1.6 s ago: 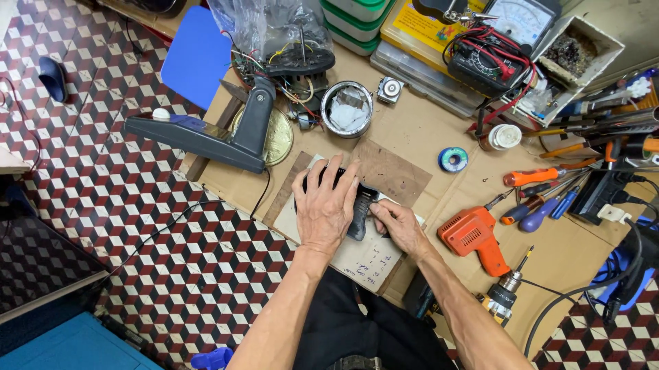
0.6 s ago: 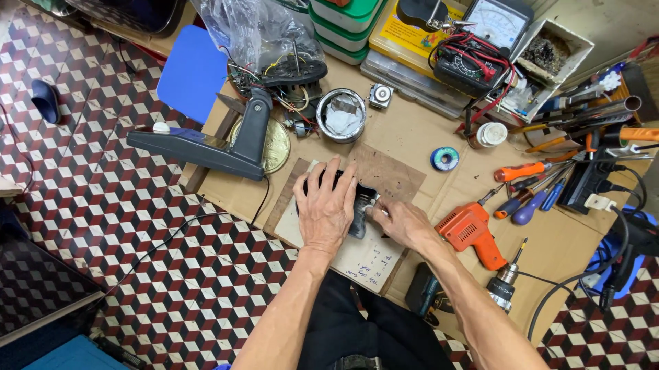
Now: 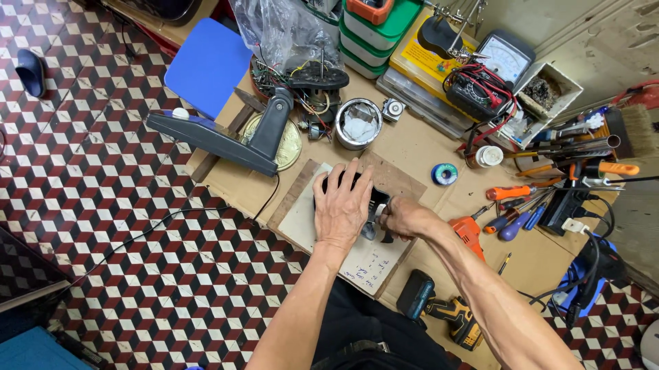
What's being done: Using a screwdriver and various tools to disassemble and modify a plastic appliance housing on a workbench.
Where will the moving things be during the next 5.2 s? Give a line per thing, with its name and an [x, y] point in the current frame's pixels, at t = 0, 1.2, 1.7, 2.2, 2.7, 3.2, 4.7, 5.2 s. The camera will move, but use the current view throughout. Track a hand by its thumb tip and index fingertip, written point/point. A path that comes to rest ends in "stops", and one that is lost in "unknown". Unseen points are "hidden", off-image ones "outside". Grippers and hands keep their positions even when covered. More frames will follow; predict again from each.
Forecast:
black plastic appliance housing: [366, 206] [330, 182] [340, 215] [343, 213] stops
green utility knife: [381, 210] [368, 249] [374, 253] [374, 248] [375, 247] [382, 228] [378, 256] [375, 252]
left hand: [368, 185]/[367, 166] [328, 187]/[303, 155] [332, 207]/[326, 182] [337, 223]/[326, 177] [338, 220]/[336, 177] [340, 227]/[338, 173] [336, 225]/[330, 182] [338, 229]/[334, 178]
right hand: [380, 221]/[389, 231] [370, 201]/[356, 200] [357, 230]/[367, 226] [354, 229]/[367, 228] [359, 227]/[371, 225] [370, 213]/[381, 225] [372, 240]/[368, 238] [364, 231]/[366, 232]

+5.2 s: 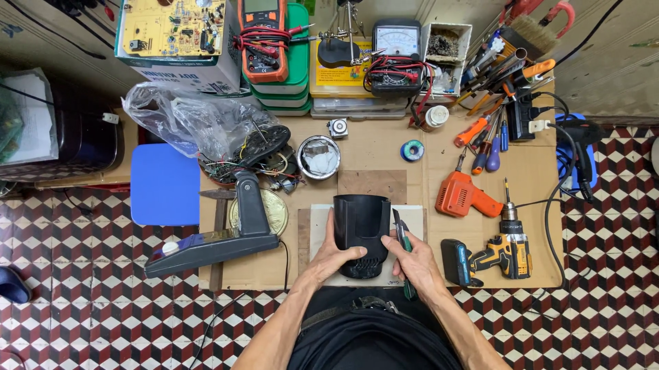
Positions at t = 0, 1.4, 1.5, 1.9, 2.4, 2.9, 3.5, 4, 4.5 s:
black plastic appliance housing: [361, 234] [363, 222] [363, 223] [373, 225] [375, 229] [361, 221] stops
green utility knife: [405, 250] [392, 233] [392, 233] [406, 233] [411, 230] [391, 261] [385, 252] stops
left hand: [363, 252]/[332, 211] [343, 215]/[338, 216] [339, 206]/[335, 205] [356, 227]/[338, 196] [360, 251]/[355, 249] [373, 262]/[370, 255] [377, 258]/[378, 251] stops
right hand: [385, 239]/[386, 238] [373, 233]/[385, 219] [373, 234]/[383, 221] [388, 230]/[393, 220] [395, 229]/[397, 218] [399, 266]/[394, 262] [397, 260]/[389, 255] [401, 258]/[391, 255] [402, 255]/[390, 254]

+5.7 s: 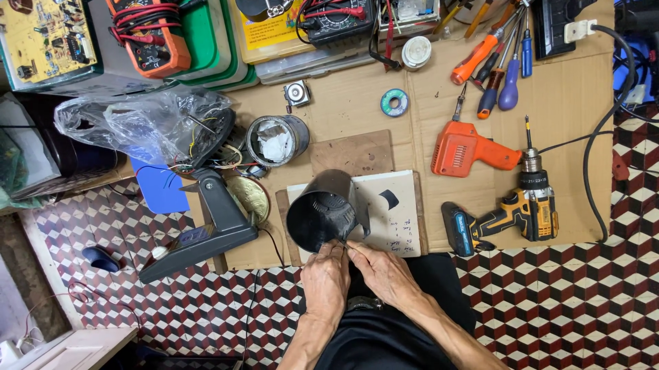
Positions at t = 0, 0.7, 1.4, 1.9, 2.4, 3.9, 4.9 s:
green utility knife: [348, 246] [349, 243] [346, 239] [346, 239] [346, 237] [366, 246] [360, 240]
right hand: [353, 252]/[349, 242] [356, 252]/[354, 241] [352, 248]/[349, 240] [349, 246]/[347, 237] [350, 246]/[349, 235] [359, 233]/[358, 248] [356, 234]/[350, 235]

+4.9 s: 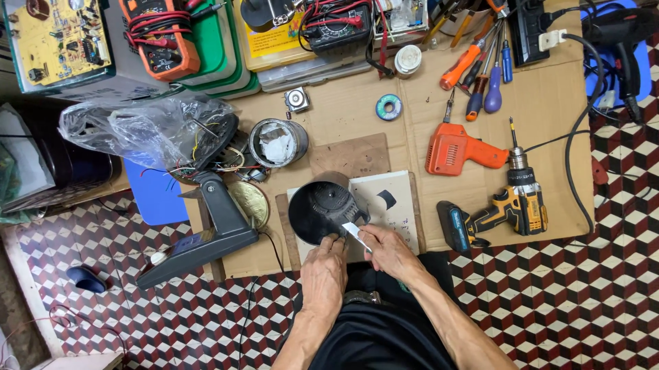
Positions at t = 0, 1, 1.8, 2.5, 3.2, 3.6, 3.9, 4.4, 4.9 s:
black plastic appliance housing: [324, 210] [321, 212] [324, 213] [327, 217] [331, 223] stops
green utility knife: [364, 241] [364, 245] [374, 247] [383, 271] [377, 284] [379, 286] [384, 289] [384, 286] [397, 283]
left hand: [339, 257]/[342, 240] [343, 250]/[342, 244] [341, 253]/[342, 243] [319, 248]/[324, 245] [324, 255]/[332, 250] [323, 254]/[330, 251] [325, 255]/[331, 253] [329, 255]/[333, 253] [336, 263]/[341, 257]
right hand: [360, 234]/[353, 236] [368, 253]/[368, 243] [374, 262]/[364, 236] [368, 245]/[360, 248] [350, 253]/[347, 243] [354, 251]/[349, 256] [360, 251]/[356, 253] [362, 251]/[353, 255] [371, 250]/[364, 257]

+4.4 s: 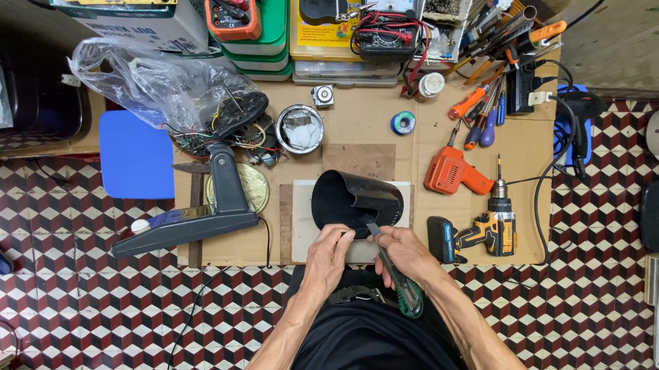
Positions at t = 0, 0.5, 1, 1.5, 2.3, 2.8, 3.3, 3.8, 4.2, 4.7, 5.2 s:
black plastic appliance housing: [355, 202] [358, 206] [363, 209] [372, 198] [358, 201] [357, 206] [359, 203] [357, 205] [360, 204] [359, 203] [354, 198]
green utility knife: [397, 273] [408, 273] [410, 277] [429, 237] [401, 220] [399, 221] [402, 222] [400, 222] [404, 224] [407, 233] [414, 228]
left hand: [351, 234]/[352, 235] [359, 241]/[361, 239] [370, 251]/[372, 246] [332, 220]/[350, 225] [358, 229]/[347, 211] [355, 214]/[358, 217] [353, 214]/[360, 215] [355, 216]/[355, 218] [322, 213]/[333, 224] [347, 220]/[319, 225] [364, 212]/[312, 226]
right hand: [380, 236]/[367, 241] [387, 238]/[377, 245] [391, 242]/[382, 250] [422, 200]/[416, 191] [381, 194]/[388, 189] [379, 196]/[386, 189] [383, 197]/[389, 193] [381, 200]/[387, 195] [384, 200]/[391, 196] [386, 204]/[396, 209] [383, 199]/[391, 203]

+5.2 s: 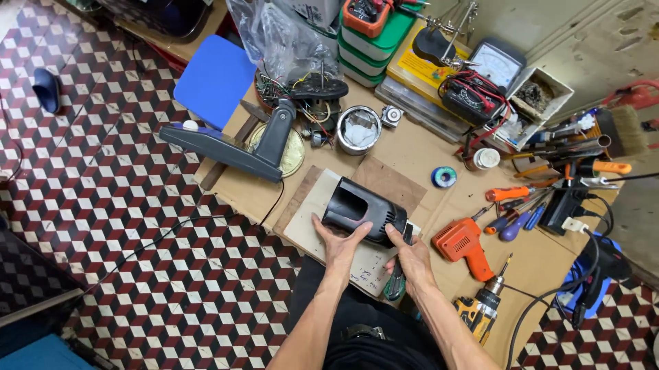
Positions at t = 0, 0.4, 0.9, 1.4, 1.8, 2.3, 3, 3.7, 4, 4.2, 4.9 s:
black plastic appliance housing: [364, 213] [357, 212] [365, 211] [370, 212] [340, 207] [349, 205] [357, 208] stops
green utility knife: [399, 267] [394, 275] [406, 236] [415, 241] [409, 240] [384, 224] [376, 216] [374, 223] [375, 223] [375, 227] [371, 219]
left hand: [368, 227]/[315, 216] [374, 226]/[322, 217] [363, 226]/[315, 197] [337, 199]/[349, 182] [363, 246]/[361, 232] [368, 234]/[364, 216] [367, 198]/[373, 178] stops
right hand: [389, 226]/[392, 236] [383, 233]/[387, 247] [386, 211]/[387, 217] [397, 213]/[395, 211] [406, 208]/[395, 216] [388, 226]/[389, 235] [381, 221]/[380, 220] [377, 225]/[375, 233] [377, 224]/[373, 232] [377, 227]/[372, 237] [376, 224]/[375, 226]

